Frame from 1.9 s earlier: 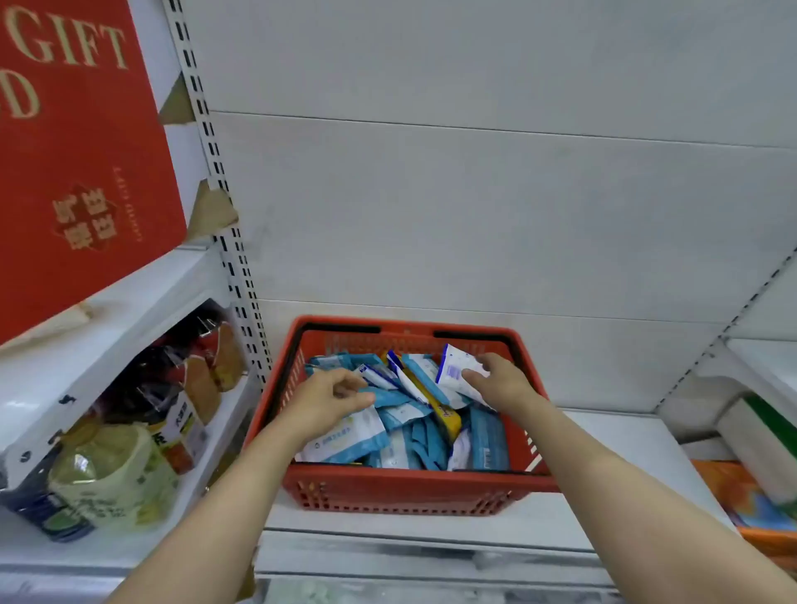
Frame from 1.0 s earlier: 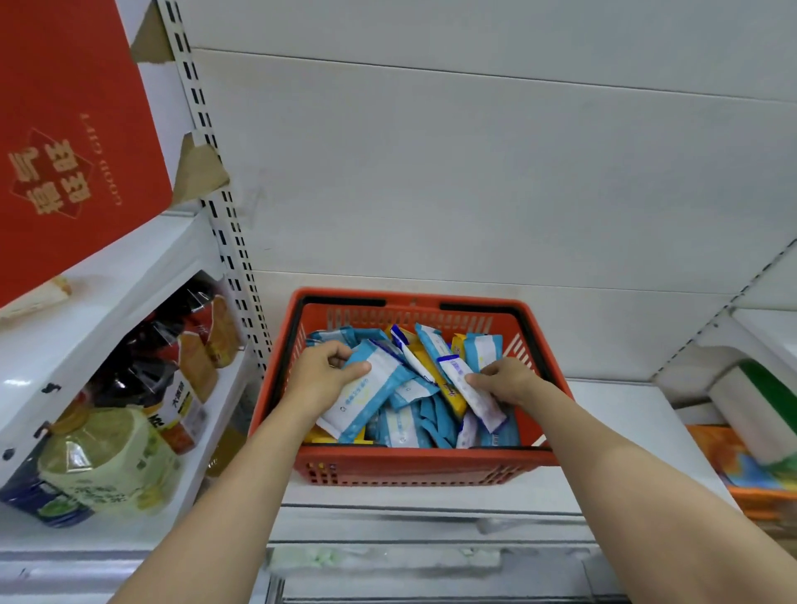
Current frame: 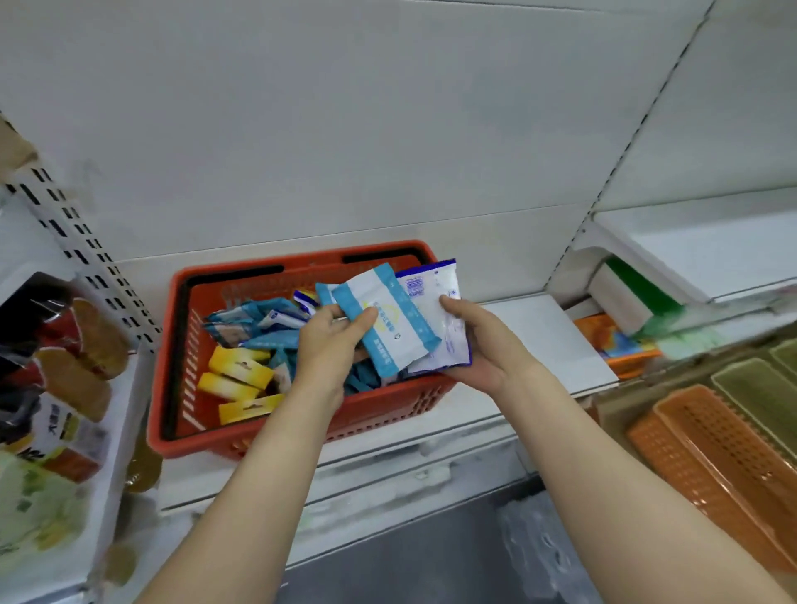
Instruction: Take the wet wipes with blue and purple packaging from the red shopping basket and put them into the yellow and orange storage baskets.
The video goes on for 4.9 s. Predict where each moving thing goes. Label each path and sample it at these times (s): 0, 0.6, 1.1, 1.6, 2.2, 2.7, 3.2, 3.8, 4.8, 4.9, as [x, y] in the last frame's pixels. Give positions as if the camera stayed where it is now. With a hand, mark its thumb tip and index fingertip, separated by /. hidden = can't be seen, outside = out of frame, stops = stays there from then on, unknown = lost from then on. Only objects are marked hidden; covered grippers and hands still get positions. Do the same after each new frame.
purple and white wet wipe pack: [435, 318] outside outside outside [738, 408] [659, 448] [643, 441] [659, 434] stops
blue wet wipe pack: [385, 319] [788, 448] outside outside [749, 414] [659, 430] [658, 437] [670, 425] [759, 390] [756, 400]
left hand: [372, 311]/[365, 307] [749, 417]/[734, 413] outside outside [744, 425]/[722, 422] [653, 438]/[642, 440] [653, 443]/[637, 445] [670, 433]/[646, 436] [755, 416]/[729, 407] [757, 421]/[733, 413]
right hand: [435, 305]/[410, 303] outside outside outside [774, 417]/[770, 404] [681, 440]/[669, 427] [669, 453]/[651, 432] [678, 406]/[668, 398] [757, 386]/[767, 381] [750, 397]/[763, 394]

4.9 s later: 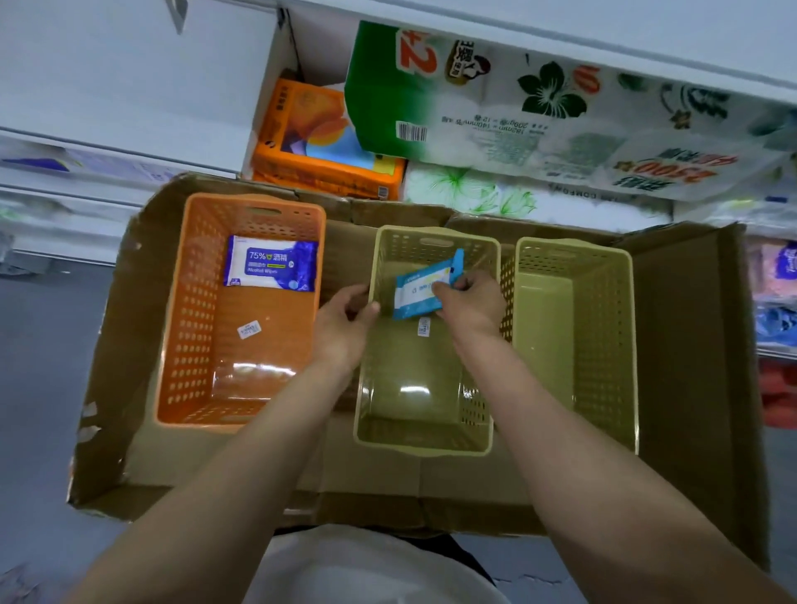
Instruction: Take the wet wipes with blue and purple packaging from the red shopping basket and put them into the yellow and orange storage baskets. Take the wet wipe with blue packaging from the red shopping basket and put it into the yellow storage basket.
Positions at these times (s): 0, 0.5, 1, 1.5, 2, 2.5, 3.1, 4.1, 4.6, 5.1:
blue wet wipe pack: [426, 286] [417, 278] [407, 280] stops
left hand: [375, 303]/[369, 285] [380, 300]/[373, 275] [374, 302]/[371, 277] [373, 301]/[370, 275] [347, 276]/[334, 258] outside outside outside outside outside
right hand: [434, 284]/[449, 286] [424, 307]/[430, 263] [412, 295]/[420, 254] [409, 295]/[425, 257] [415, 267]/[429, 247] outside outside outside outside outside

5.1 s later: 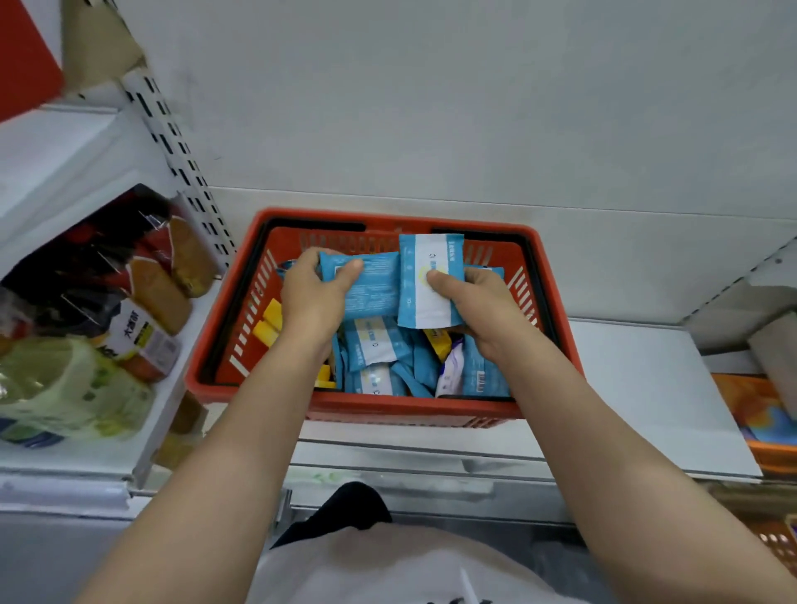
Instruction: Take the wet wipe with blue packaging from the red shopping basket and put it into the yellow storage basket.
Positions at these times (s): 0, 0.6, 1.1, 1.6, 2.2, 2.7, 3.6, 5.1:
blue wet wipe pack: [431, 280] [464, 287] [650, 425] outside outside outside outside outside
blue wet wipe pack: [364, 284] [400, 285] [543, 367] outside outside outside outside outside
left hand: [357, 256]/[346, 262] [424, 312]/[426, 289] [516, 370]/[520, 349] outside outside outside outside outside
right hand: [429, 274]/[429, 276] [433, 287]/[445, 281] [636, 425]/[649, 414] outside outside outside outside outside

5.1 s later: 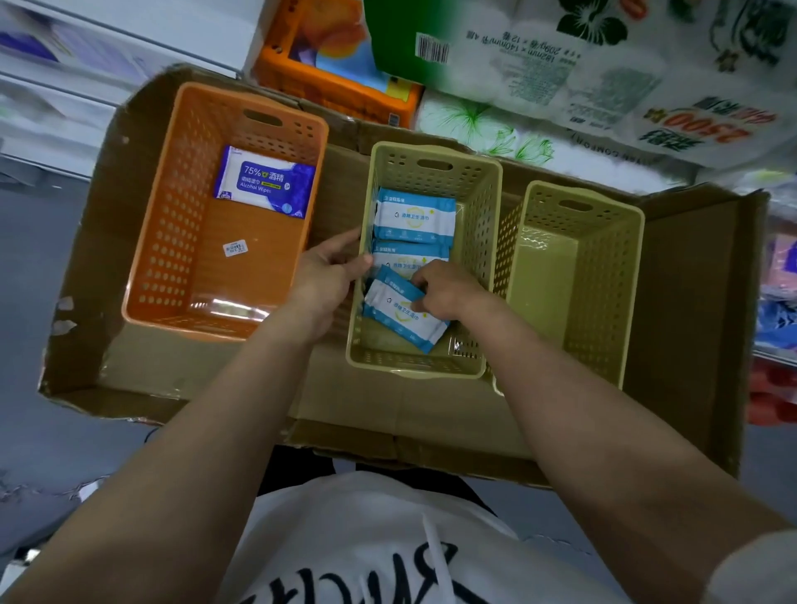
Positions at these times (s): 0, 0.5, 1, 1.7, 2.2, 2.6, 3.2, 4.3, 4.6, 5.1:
left hand: [370, 256]/[367, 228] [368, 253]/[368, 226] [369, 253]/[368, 226] [85, 183]/[88, 149] outside outside outside outside outside outside
right hand: [411, 305]/[411, 291] [406, 303]/[409, 288] [407, 302]/[414, 277] [327, 176]/[350, 144] outside outside outside outside outside outside

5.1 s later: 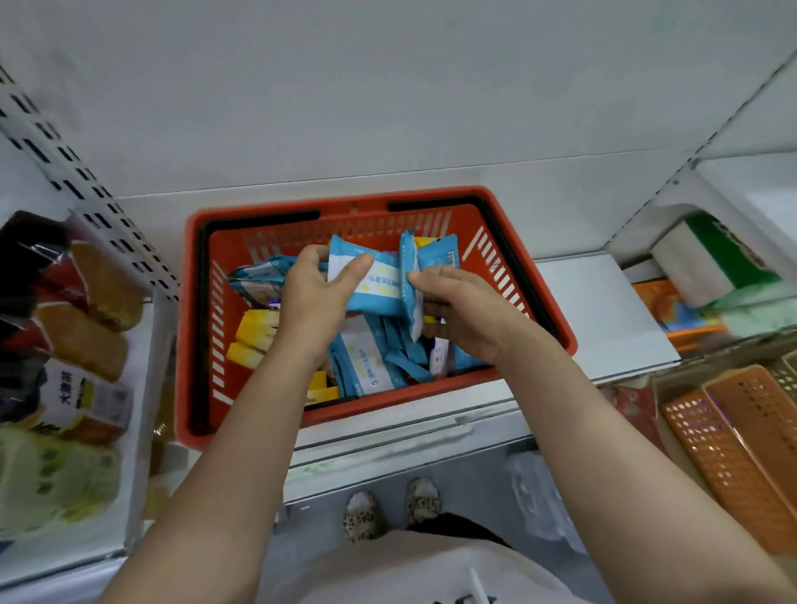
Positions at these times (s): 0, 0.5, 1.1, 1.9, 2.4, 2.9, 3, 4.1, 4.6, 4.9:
blue wet wipe pack: [412, 284] [546, 297] outside outside outside outside outside outside stops
blue wet wipe pack: [369, 278] [475, 309] outside outside outside outside outside outside outside outside
left hand: [368, 253]/[351, 253] [468, 286]/[435, 276] outside outside outside outside outside outside outside outside
right hand: [405, 282]/[410, 283] [545, 304]/[557, 297] outside outside outside outside outside outside/[785, 397] outside outside

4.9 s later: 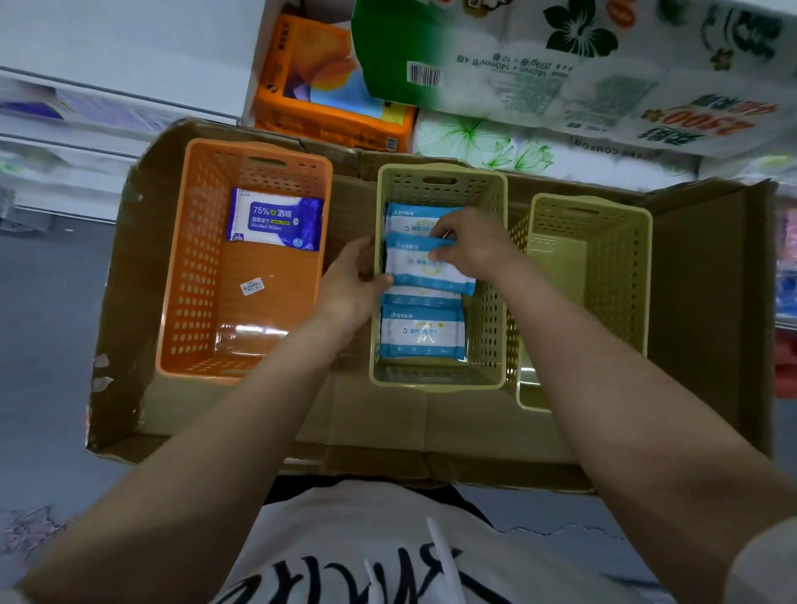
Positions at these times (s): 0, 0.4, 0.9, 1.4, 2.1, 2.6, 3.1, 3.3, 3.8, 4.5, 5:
blue wet wipe pack: [428, 265] [414, 282] [413, 283] [417, 293] [417, 293] hidden hidden hidden hidden hidden hidden
left hand: [392, 272]/[371, 234] [386, 277]/[377, 241] [384, 273]/[373, 243] [154, 253]/[155, 217] outside outside outside outside outside outside outside
right hand: [431, 254]/[433, 235] [424, 269]/[426, 248] [422, 267]/[439, 246] [340, 229]/[367, 190] outside outside outside outside outside outside outside

